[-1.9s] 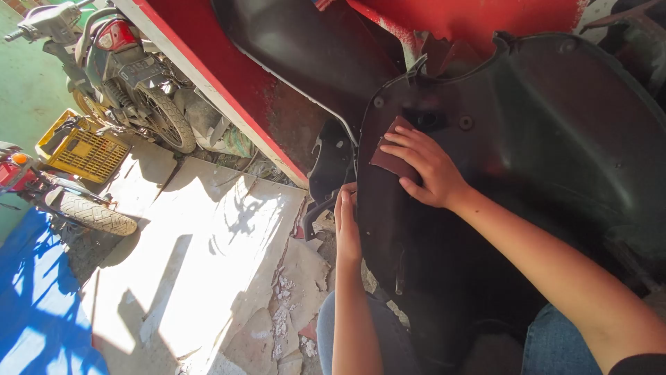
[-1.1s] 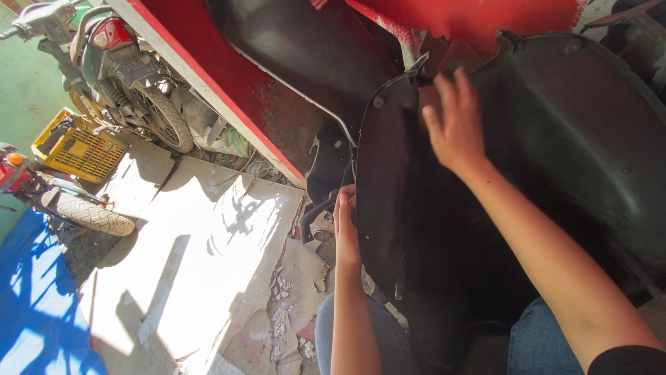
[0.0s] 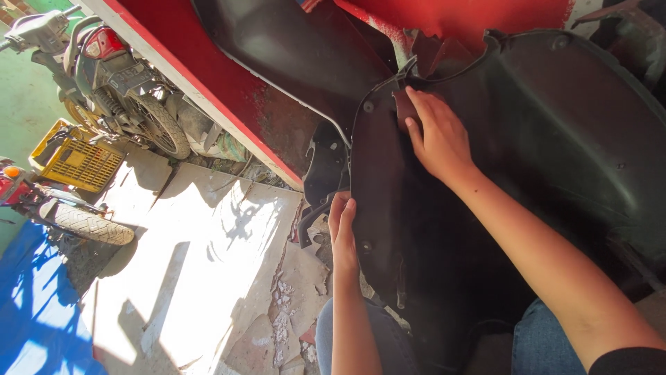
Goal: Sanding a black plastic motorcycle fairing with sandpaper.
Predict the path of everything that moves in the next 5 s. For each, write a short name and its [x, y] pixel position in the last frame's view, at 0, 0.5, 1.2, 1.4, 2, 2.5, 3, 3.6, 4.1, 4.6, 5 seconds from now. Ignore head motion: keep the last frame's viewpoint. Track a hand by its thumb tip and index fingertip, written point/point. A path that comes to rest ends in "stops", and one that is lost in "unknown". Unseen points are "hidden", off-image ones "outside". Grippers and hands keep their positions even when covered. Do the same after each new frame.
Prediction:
reddish-brown sandpaper sheet: [409, 110] [412, 109] [429, 112] [420, 111] [430, 113] [426, 113] [443, 99] [424, 179] [414, 169] [410, 158] [413, 168]
black plastic motorcycle fairing: [484, 191] [484, 189] [482, 190] [482, 191] [484, 192] [481, 193] [469, 197] [474, 194] [471, 193] stops
right hand: [411, 118]/[415, 90] [400, 127]/[388, 107] [418, 117]/[429, 87] [406, 122]/[422, 92] [418, 118]/[433, 91] [409, 129]/[427, 93] [445, 130]/[448, 79] [412, 204]/[418, 159] [401, 191]/[405, 151] [402, 187]/[409, 145] [397, 202]/[403, 159]

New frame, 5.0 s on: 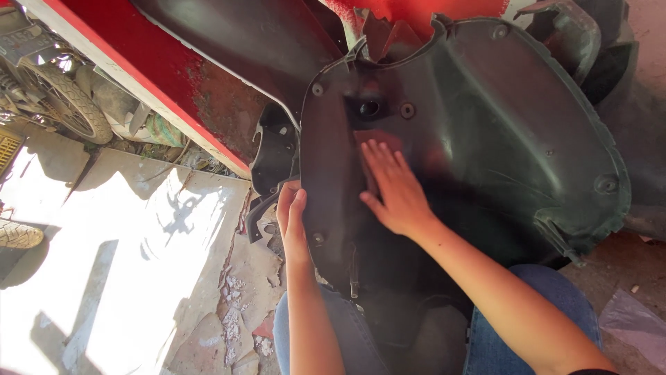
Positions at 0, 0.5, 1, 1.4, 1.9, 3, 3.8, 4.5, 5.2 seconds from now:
reddish-brown sandpaper sheet: [378, 154] [383, 158] [353, 184] [371, 176] [375, 162] [383, 151] [418, 83] [410, 73] [437, 80]
black plastic motorcycle fairing: [435, 180] [433, 179] [433, 181] [435, 182] [437, 183] [429, 185] [416, 185] [406, 180] [411, 180]
left hand: [300, 193]/[310, 189] [300, 193]/[310, 189] [299, 194]/[309, 189] [300, 193]/[311, 189] [301, 194]/[312, 191] [405, 173]/[390, 143] [454, 90]/[422, 69] [464, 78]/[412, 64] [474, 96]/[421, 72]
right hand: [361, 191]/[368, 144] [366, 195]/[373, 152] [363, 216]/[358, 169] [360, 212]/[369, 170] [363, 194]/[367, 154] [415, 168]/[406, 140] [613, 130]/[597, 128] [581, 133]/[573, 156] [586, 129]/[578, 151]

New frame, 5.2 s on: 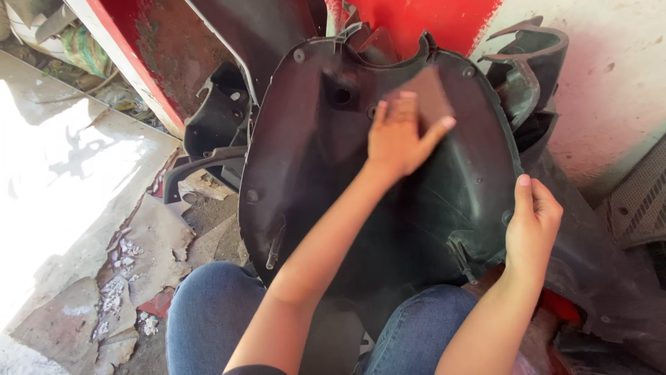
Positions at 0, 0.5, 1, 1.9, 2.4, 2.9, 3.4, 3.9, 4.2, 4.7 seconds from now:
reddish-brown sandpaper sheet: [421, 100] [429, 99] [420, 80] [435, 104] [427, 84] [422, 109] [410, 92] [420, 79] [425, 81] [435, 97]
left hand: [449, 124]/[408, 89] [450, 135]/[417, 93] [435, 92]/[411, 69] [453, 124]/[424, 85] [438, 101]/[419, 77] [436, 129]/[417, 96] [434, 108]/[405, 79] [457, 98]/[409, 72] [454, 92]/[415, 67] [457, 112]/[419, 79]
right hand: [523, 176]/[511, 193] [523, 175]/[512, 196] [525, 177]/[513, 193] [523, 174]/[512, 192] [514, 173]/[513, 194] [491, 125]/[509, 141] stops

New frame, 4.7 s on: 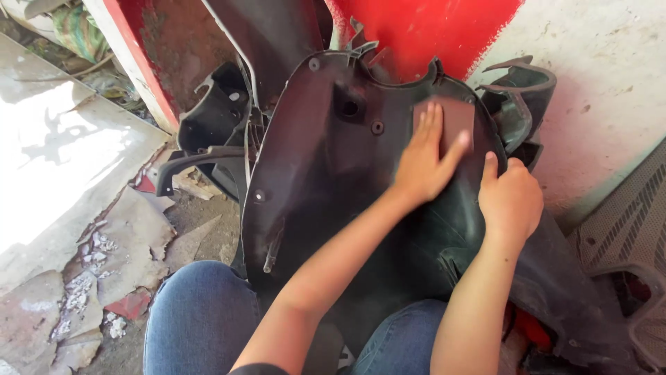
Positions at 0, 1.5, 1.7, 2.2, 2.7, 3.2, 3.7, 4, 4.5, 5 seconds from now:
reddish-brown sandpaper sheet: [444, 126] [439, 126] [435, 111] [443, 145] [418, 120] [422, 120] [383, 108] [396, 106] [394, 101] [377, 100]
left hand: [464, 141]/[430, 108] [465, 138]/[452, 108] [461, 124]/[451, 97] [461, 163]/[464, 133] [432, 140]/[427, 103] [407, 130]/[424, 103] [384, 119]/[384, 90] [407, 133]/[396, 93] [396, 96]/[392, 58] [378, 105]/[385, 76]

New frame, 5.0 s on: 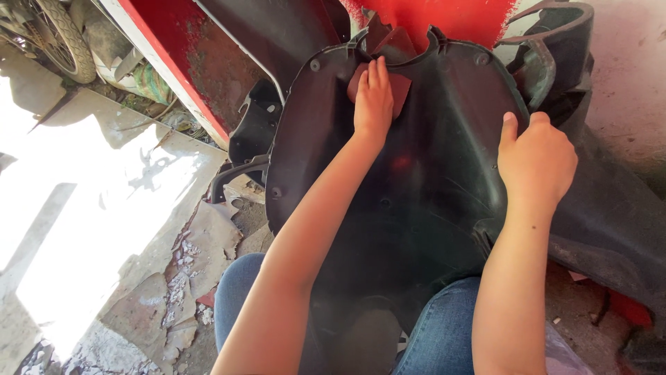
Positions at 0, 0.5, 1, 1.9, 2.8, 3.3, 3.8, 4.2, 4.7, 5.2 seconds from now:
reddish-brown sandpaper sheet: [380, 90] [389, 98] [401, 102] [410, 97] [413, 93] [413, 94] [397, 91] [414, 98] [399, 94] [388, 91]
black plastic motorcycle fairing: [388, 177] [412, 184] [450, 182] [435, 177] [434, 182] stops
left hand: [382, 94]/[383, 64] [407, 127]/[372, 86] [384, 83]/[383, 66] [319, 80]/[316, 82] [327, 88]/[328, 88] [328, 92]/[330, 85] [329, 92]/[333, 87] [326, 96]/[329, 88] [327, 97]/[333, 88] [329, 93]/[335, 85]
right hand: [509, 116]/[531, 135] [489, 130]/[528, 104] [385, 116]/[400, 94] [380, 95]/[397, 76] [393, 90]/[398, 73] [388, 92]/[393, 75] [381, 96]/[389, 78] [393, 95]/[398, 82] [386, 95]/[391, 83] [378, 95]/[390, 78]

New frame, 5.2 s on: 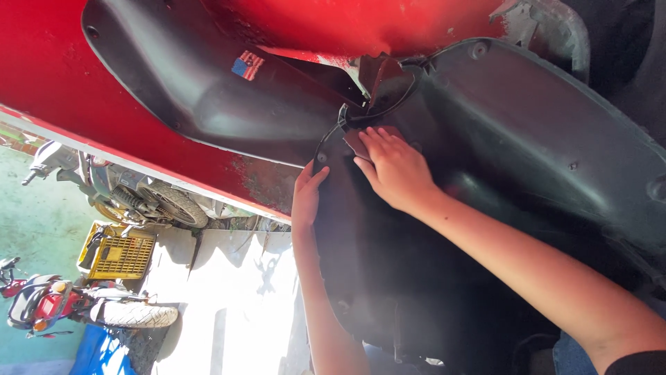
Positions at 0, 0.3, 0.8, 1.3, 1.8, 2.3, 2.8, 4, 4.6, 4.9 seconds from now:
reddish-brown sandpaper sheet: [369, 145] [370, 147] [371, 141] [383, 136] [363, 145] [360, 159] [380, 139] [394, 120] [515, 165] [513, 162]
black plastic motorcycle fairing: [461, 220] [461, 220] [464, 219] [465, 219] [462, 218] [460, 212] [463, 212] [465, 211] [475, 207] [467, 207]
left hand: [325, 169]/[330, 153] [326, 171]/[329, 155] [327, 167]/[326, 151] [327, 169]/[325, 152] [326, 167]/[329, 151] [325, 164]/[327, 149] [326, 164]/[328, 149] [326, 158]/[330, 144] [330, 155]/[334, 138] [327, 154]/[332, 138]
right hand: [360, 156]/[366, 130] [354, 165]/[367, 132] [364, 151]/[374, 125] [370, 147]/[379, 122] [356, 166]/[360, 136] [352, 177]/[360, 142] [367, 149]/[375, 123] [399, 117]/[397, 114] [510, 215]/[506, 167] [513, 213]/[508, 160]

